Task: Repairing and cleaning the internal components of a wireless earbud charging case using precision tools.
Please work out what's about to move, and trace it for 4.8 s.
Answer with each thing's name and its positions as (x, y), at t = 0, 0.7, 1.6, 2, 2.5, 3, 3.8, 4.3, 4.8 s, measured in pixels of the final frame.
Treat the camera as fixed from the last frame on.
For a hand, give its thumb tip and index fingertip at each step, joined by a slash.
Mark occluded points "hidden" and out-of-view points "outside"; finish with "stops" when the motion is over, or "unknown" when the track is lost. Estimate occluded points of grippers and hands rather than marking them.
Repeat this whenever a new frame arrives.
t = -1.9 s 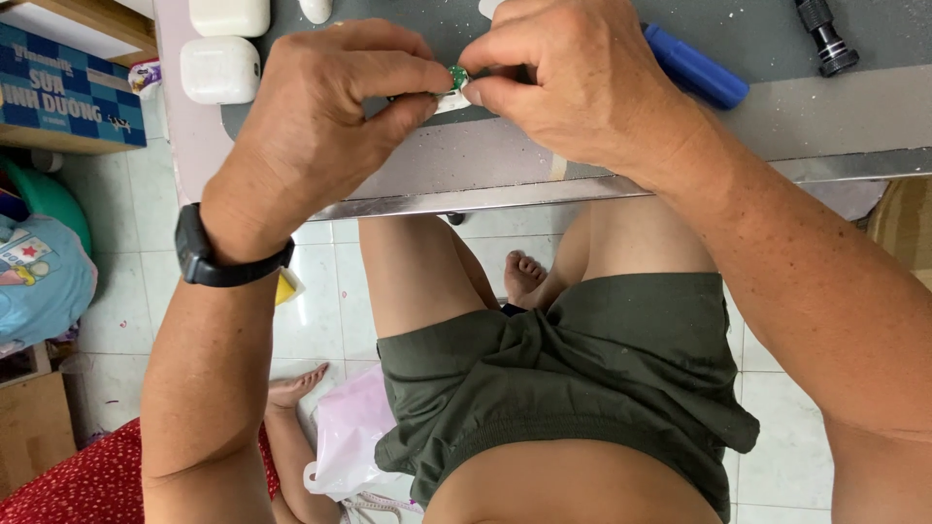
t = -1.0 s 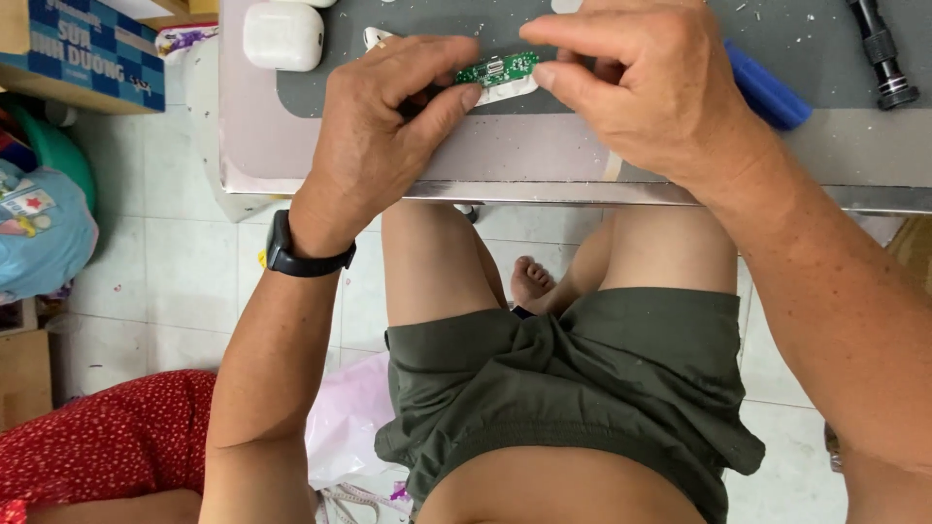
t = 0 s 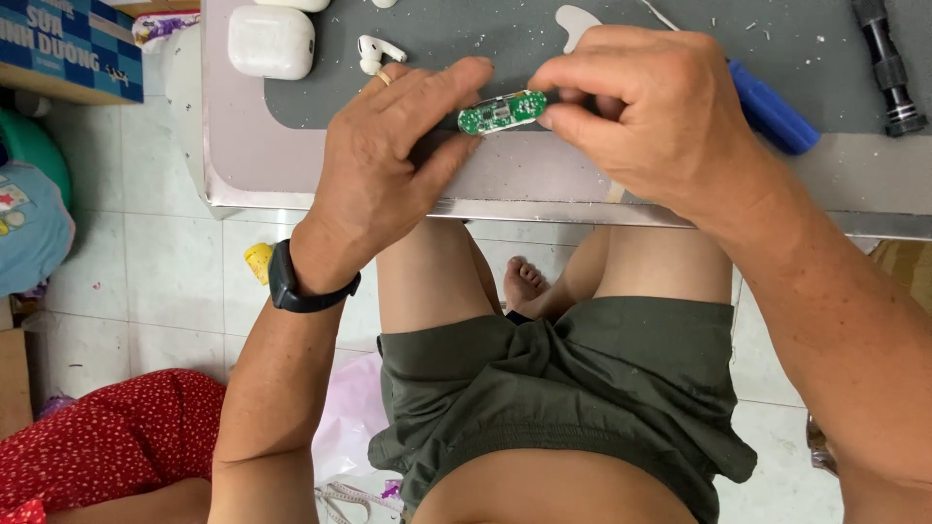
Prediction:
white charging case insert with green circuit board: (502, 114) (504, 118) (505, 119) (507, 125) (506, 127) (497, 132) (498, 127) (466, 107) (500, 108)
left hand: (468, 143)/(492, 71) (492, 146)/(487, 101) (490, 146)/(486, 109) (493, 150)/(489, 113) (491, 152)/(487, 116) (487, 160)/(473, 130) (483, 163)/(475, 124) (465, 150)/(457, 67) (481, 130)/(481, 89)
right hand: (558, 104)/(543, 94) (556, 106)/(537, 95) (540, 130)/(524, 97) (540, 135)/(527, 105) (541, 138)/(528, 108) (546, 140)/(524, 109) (552, 138)/(544, 96) unknown

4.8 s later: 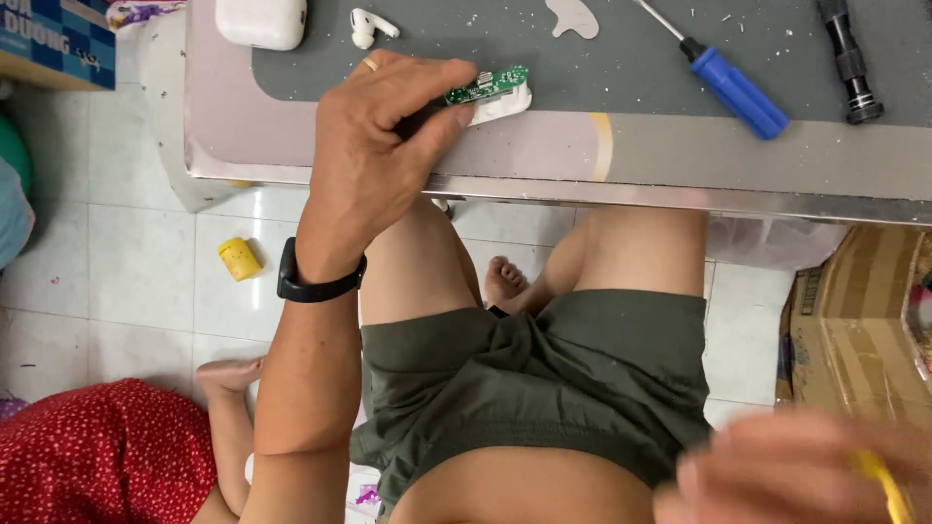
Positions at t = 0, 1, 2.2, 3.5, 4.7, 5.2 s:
left hand: (470, 114)/(472, 73) (481, 139)/(474, 69) (446, 108)/(460, 73) (414, 102)/(446, 70) (426, 104)/(447, 75) (425, 105)/(447, 85)
right hand: (705, 441)/(665, 417) (526, 115)/(514, 68) (541, 126)/(524, 75) (550, 123)/(543, 73) (544, 140)/(528, 84) (542, 132)/(529, 85)

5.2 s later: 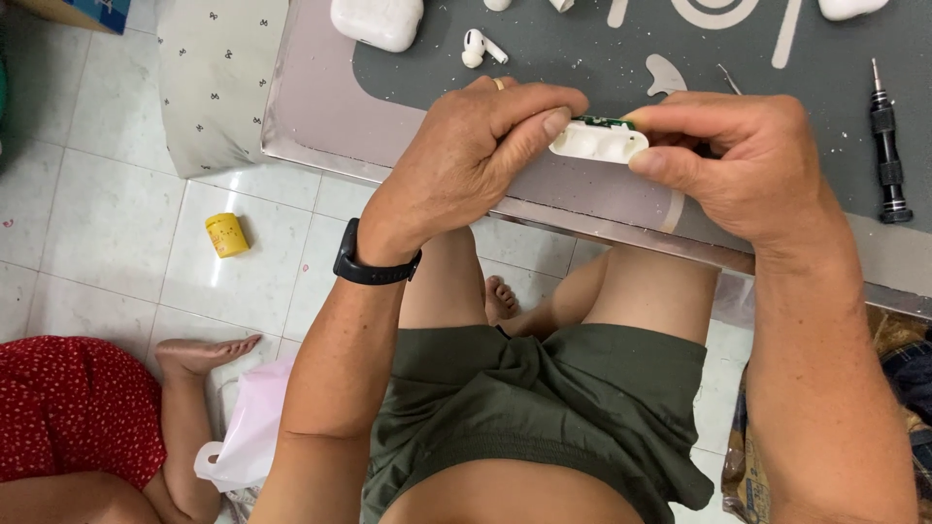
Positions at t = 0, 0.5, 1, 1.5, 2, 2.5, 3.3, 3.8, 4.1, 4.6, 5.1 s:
white charging case insert with green circuit board: (599, 140) (599, 139) (595, 140) (598, 151) (601, 141) (584, 145) (576, 154) (579, 158) (580, 158) (585, 160) (569, 164)
black precision screwdriver: (885, 143) (885, 143) (885, 143) (885, 143) (885, 143) (885, 143) outside outside outside (929, 114) (891, 144)
left hand: (558, 124)/(576, 109) (567, 137)/(580, 103) (564, 170)/(585, 118) (567, 170)/(584, 145) (575, 170)/(588, 122) (560, 174)/(573, 133) (559, 180)/(566, 135) (560, 188)/(569, 139) (562, 187)/(571, 139) (564, 197)/(578, 144) (570, 199)/(585, 144)
right hand: (632, 169)/(630, 123) (629, 174)/(630, 125) (649, 148)/(640, 118) (664, 149)/(635, 134) outside (839, 437)/(822, 448) outside outside outside (894, 109)/(890, 106) (911, 151)/(931, 133)

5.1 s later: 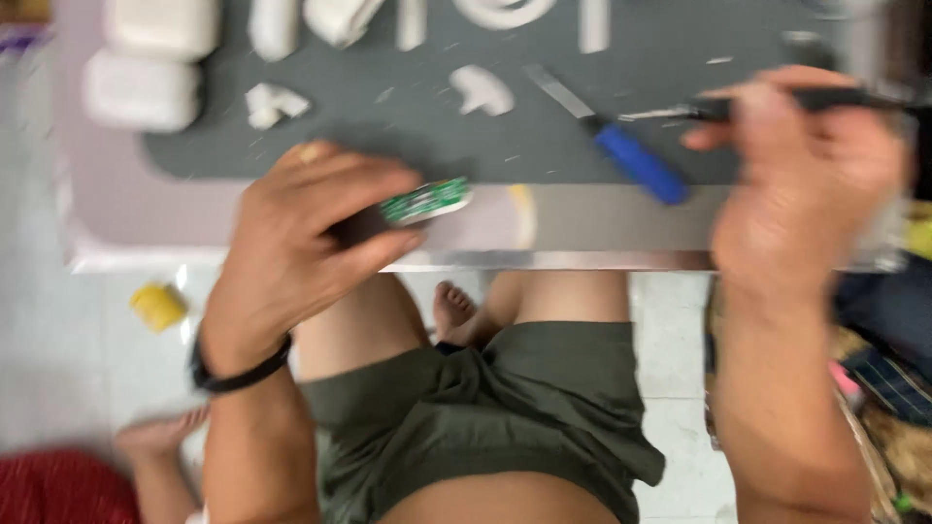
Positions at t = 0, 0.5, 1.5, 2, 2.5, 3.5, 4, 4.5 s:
white charging case insert with green circuit board: (427, 201) (450, 197) (453, 198) (453, 200) (453, 199) (454, 199) (458, 196) (458, 192)
black precision screwdriver: (779, 105) (624, 153) (616, 164) stops
left hand: (440, 236)/(437, 176) (455, 232)/(443, 173) (452, 223)/(445, 188) (453, 225)/(445, 188) (453, 224)/(445, 188) (453, 224)/(445, 188) (470, 225)/(470, 162) (472, 225)/(480, 185)
right hand: (803, 109)/(822, 83) (619, 156)/(623, 138) (593, 175)/(594, 154) (597, 173)/(593, 158) (595, 173)/(592, 158) (597, 170)/(598, 152) stops

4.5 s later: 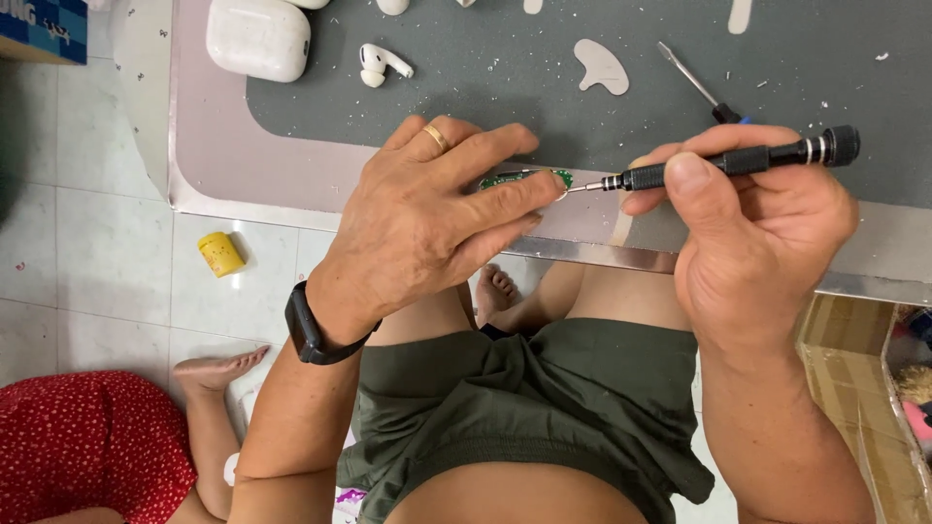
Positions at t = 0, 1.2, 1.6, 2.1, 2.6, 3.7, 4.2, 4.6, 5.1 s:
white charging case insert with green circuit board: (526, 180) (545, 190) (546, 189) (548, 193) (550, 192) hidden (511, 188) stops
black precision screwdriver: (717, 166) (722, 164) (723, 179) (707, 219) (659, 140) (610, 176) (604, 172) (587, 171) (588, 179)
left hand: (535, 217)/(551, 175) (533, 218)/(557, 178) (531, 214)/(560, 179) (530, 203)/(558, 180) (521, 208)/(558, 173) (569, 213)/(573, 191) (507, 201)/(524, 170) stops
right hand: (680, 166)/(688, 149) (680, 166)/(691, 150) (680, 183)/(693, 162) (649, 206)/(666, 196) (595, 161)/(620, 138) (592, 167)/(583, 161) (596, 168)/(569, 153) (543, 145)/(524, 117) (576, 168)/(495, 113)

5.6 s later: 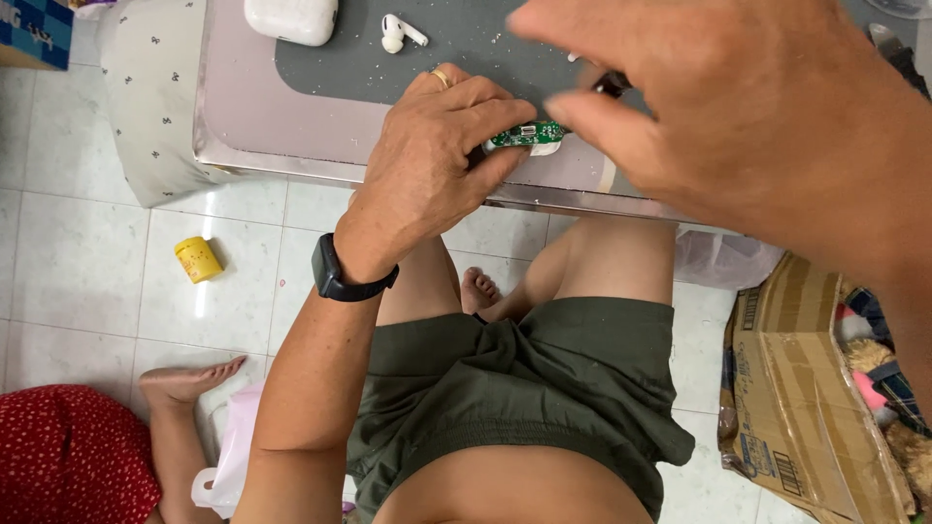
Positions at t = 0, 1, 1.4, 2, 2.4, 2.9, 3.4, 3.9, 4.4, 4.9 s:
black precision screwdriver: (606, 87) (599, 93) (597, 106) (591, 98) (604, 88) (596, 96) (594, 105) (604, 91) stops
left hand: (518, 153)/(533, 118) (516, 154)/(531, 122) (515, 155)/(531, 117) (510, 155)/(527, 121) (510, 157)/(526, 120) (507, 156)/(524, 119) (518, 154)/(525, 125) (521, 155)/(527, 125) (521, 160)/(518, 127) (521, 157)/(517, 129)
right hand: (581, 85)/(550, 20) (599, 92)/(534, 57) (590, 96)/(542, 49) (586, 93)/(533, 23) (584, 91)/(526, 48) (576, 92)/(525, 34) (577, 100)/(533, 41) (587, 116)/(526, 55) (593, 99)/(539, 31) (579, 80)/(567, 52)

